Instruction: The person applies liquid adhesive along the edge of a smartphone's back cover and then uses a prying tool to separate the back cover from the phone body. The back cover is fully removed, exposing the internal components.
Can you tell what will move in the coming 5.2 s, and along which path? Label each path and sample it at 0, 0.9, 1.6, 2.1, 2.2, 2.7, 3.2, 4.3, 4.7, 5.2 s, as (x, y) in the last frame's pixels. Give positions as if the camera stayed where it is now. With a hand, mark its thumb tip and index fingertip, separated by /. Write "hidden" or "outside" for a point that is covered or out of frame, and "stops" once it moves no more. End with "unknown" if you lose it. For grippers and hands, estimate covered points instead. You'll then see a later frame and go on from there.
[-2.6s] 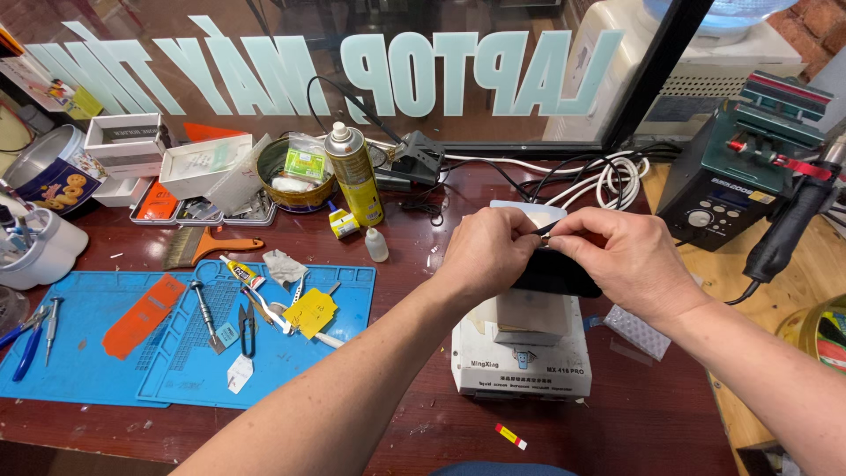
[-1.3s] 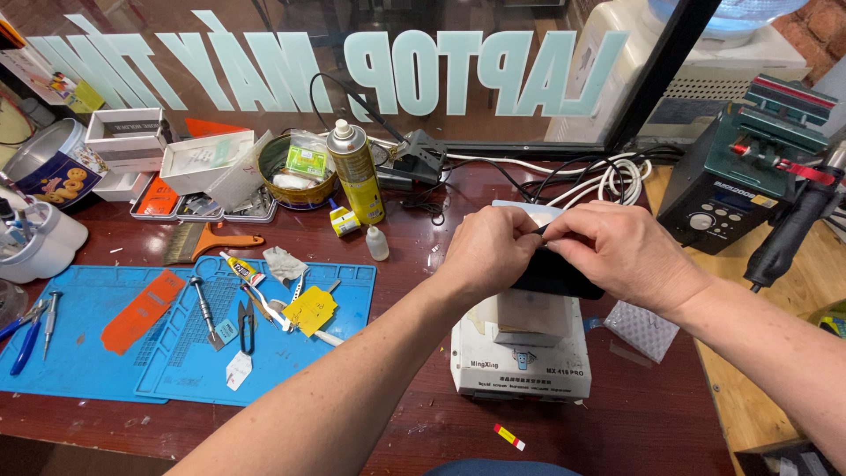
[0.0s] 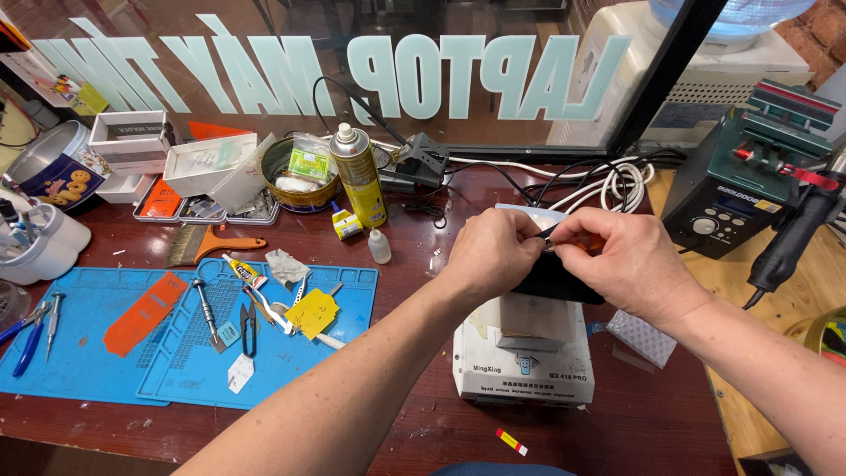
dark blue smartphone: (547, 272) (547, 271) (534, 273) (528, 269) (529, 268) (536, 269) (539, 231) stops
small flat metal blade: (546, 233) (543, 233) (392, 198) (359, 301) (361, 300) stops
left hand: (537, 245)/(536, 241) (537, 243)/(535, 240) (378, 204)/(383, 217) (344, 303)/(337, 297) (349, 296)/(344, 278) (483, 288)/(477, 282) (509, 190)/(514, 190) (545, 233)/(538, 222) stops
right hand: (562, 251)/(556, 241) (556, 252)/(554, 243) (555, 257)/(551, 246) (553, 256)/(551, 246) (552, 255)/(551, 245) (558, 249)/(556, 242) (579, 238)/(582, 230) (578, 245)/(572, 240) (575, 246)/(578, 244) (573, 245)/(574, 248)

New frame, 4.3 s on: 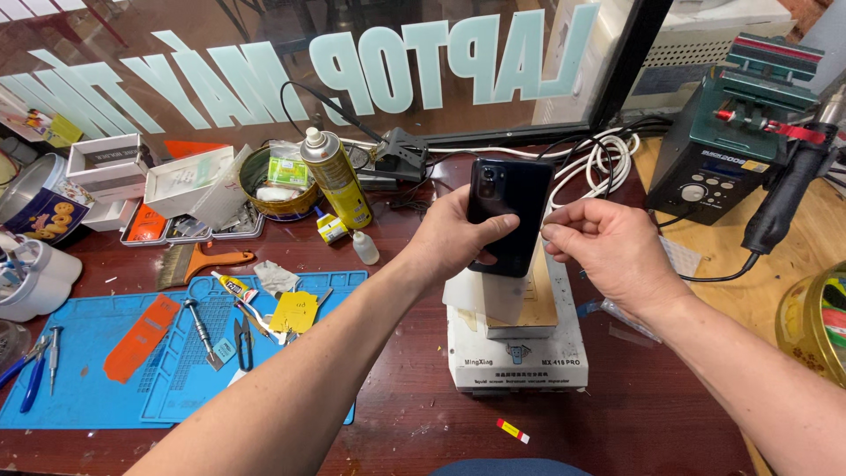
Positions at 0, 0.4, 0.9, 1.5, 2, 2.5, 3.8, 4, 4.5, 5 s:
dark blue smartphone: (508, 216) (507, 215) (506, 216) (505, 214) (446, 200) (453, 252) (492, 272) (495, 270) (504, 271) (508, 270)
small clear dropper bottle: (366, 247) (366, 247) (366, 247) (366, 247) (366, 247) (366, 247) (357, 238) (420, 198) (556, 212) (585, 215)
thin clear and orange plastic pry card: (545, 230) (545, 224) (544, 221) (543, 223) (510, 194) (498, 201) (500, 219) stops
translucent white silicone pad: (485, 280) (485, 280) (485, 280) (485, 280) (485, 280) (515, 259) (515, 266) stops
left hand: (516, 219)/(510, 208) (517, 222)/(511, 209) (517, 221)/(511, 209) (516, 220)/(510, 209) (451, 195)/(452, 191) (425, 237)/(439, 236) (371, 234)/(353, 235) (413, 187)/(409, 205) (478, 279)/(455, 276) (473, 283)/(450, 263)
right hand: (549, 228)/(544, 223) (546, 230)/(550, 227) (544, 229)/(547, 232) (541, 233)/(546, 236) (549, 256)/(586, 228) (539, 302)/(550, 270) (526, 279)/(541, 249) (506, 241)/(516, 194) (582, 199)/(563, 197) (582, 211)/(577, 206)

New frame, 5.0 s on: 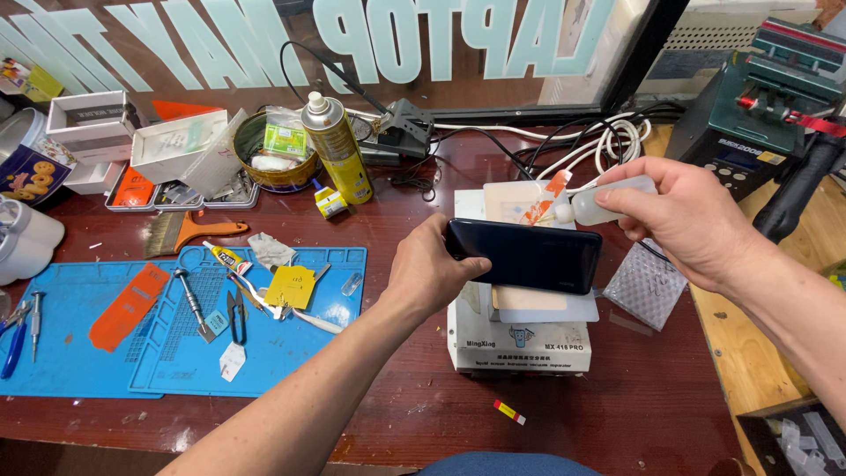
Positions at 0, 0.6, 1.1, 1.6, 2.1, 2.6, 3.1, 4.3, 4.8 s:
small clear dropper bottle: (608, 201) (599, 203) (621, 213) (636, 210) (662, 211) (567, 197) (524, 207) (685, 262) (621, 309)
left hand: (484, 266)/(460, 245) (483, 267)/(460, 248) (484, 268)/(459, 248) (483, 269)/(460, 246) (483, 268)/(463, 243) (484, 267)/(461, 248) (484, 269)/(458, 246) (488, 255)/(472, 237) (475, 229)/(473, 221)
right hand: (603, 196)/(597, 191) (595, 198)/(591, 191) (618, 205)/(613, 203) (632, 202)/(625, 202) (664, 205)/(656, 206) (567, 195)/(564, 186) (518, 204)/(525, 197) (706, 256)/(671, 252) (615, 315)/(624, 297)

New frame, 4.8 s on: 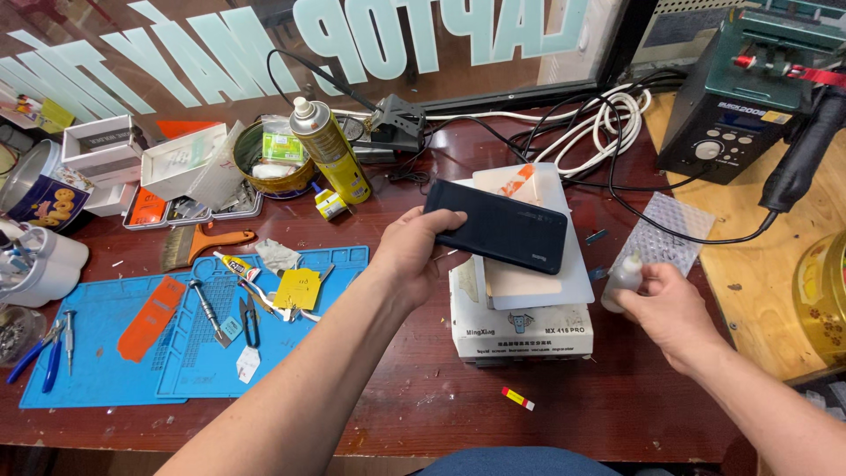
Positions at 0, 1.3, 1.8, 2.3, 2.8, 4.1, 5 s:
dark blue smartphone: (496, 226) (511, 178) (512, 174) (511, 173) (510, 173) (510, 174) (485, 199)
small clear dropper bottle: (621, 284) (600, 288) stops
thin clear and orange plastic pry card: (516, 181) (548, 197) (548, 193) (544, 212) (543, 218) (540, 227) (556, 191)
left hand: (458, 217)/(457, 209) (521, 207)/(508, 182) (534, 216)/(498, 187) (532, 214)/(502, 188) (531, 215)/(505, 194) (528, 217)/(506, 198) (445, 191)/(441, 187)
right hand: (614, 291)/(624, 273) (555, 197)/(550, 202) (549, 199)/(556, 204) (545, 218)/(551, 223) (543, 228)/(550, 234) (544, 231)/(547, 238) (558, 203)/(556, 197)

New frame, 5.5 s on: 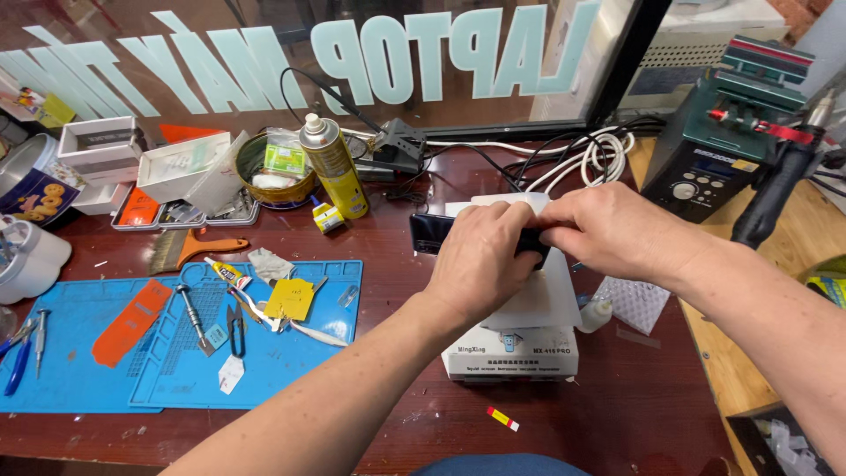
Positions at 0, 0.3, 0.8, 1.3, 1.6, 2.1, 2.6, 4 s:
thin clear and orange plastic pry card: (559, 225) (555, 227) (560, 230) (559, 233) (561, 227) (564, 222) (559, 226) (552, 251)
right hand: (546, 238)/(530, 223) (564, 229)/(559, 220) (569, 234)/(560, 223) (564, 237)/(558, 237) (570, 231)/(566, 230) (566, 228)/(557, 220) (567, 236)/(560, 227) (554, 255)/(550, 248)

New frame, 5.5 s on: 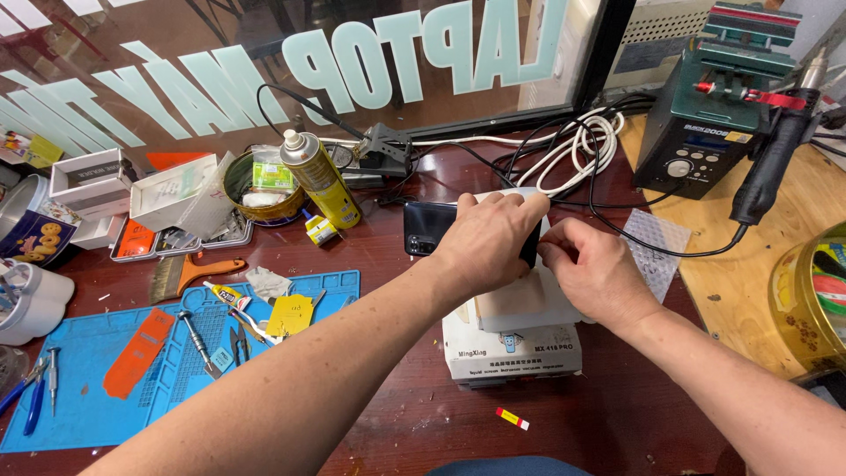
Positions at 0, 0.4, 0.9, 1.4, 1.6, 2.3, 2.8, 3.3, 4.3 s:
dark blue smartphone: (471, 233) (469, 234) (469, 235) (471, 241) (469, 239) (469, 241) (469, 240) (468, 239) (520, 193)
thin clear and orange plastic pry card: (541, 247) (539, 251) (538, 257) (542, 247) (540, 251) (547, 236) (548, 242) (538, 258) (619, 129)
left hand: (521, 267)/(532, 218) (518, 276)/(526, 225) (521, 272)/(526, 229) (522, 278)/(524, 226) (521, 275)/(525, 228) (519, 274)/(524, 234) (520, 272)/(524, 232) (522, 276)/(523, 236) (543, 137)/(505, 143)
right hand: (542, 250)/(545, 247) (538, 253)/(543, 256) (539, 264)/(540, 268) (544, 251)/(546, 254) (542, 255)/(543, 253) (566, 250)/(547, 241) (549, 252)/(545, 234) (541, 268)/(539, 261) (580, 138)/(571, 132)

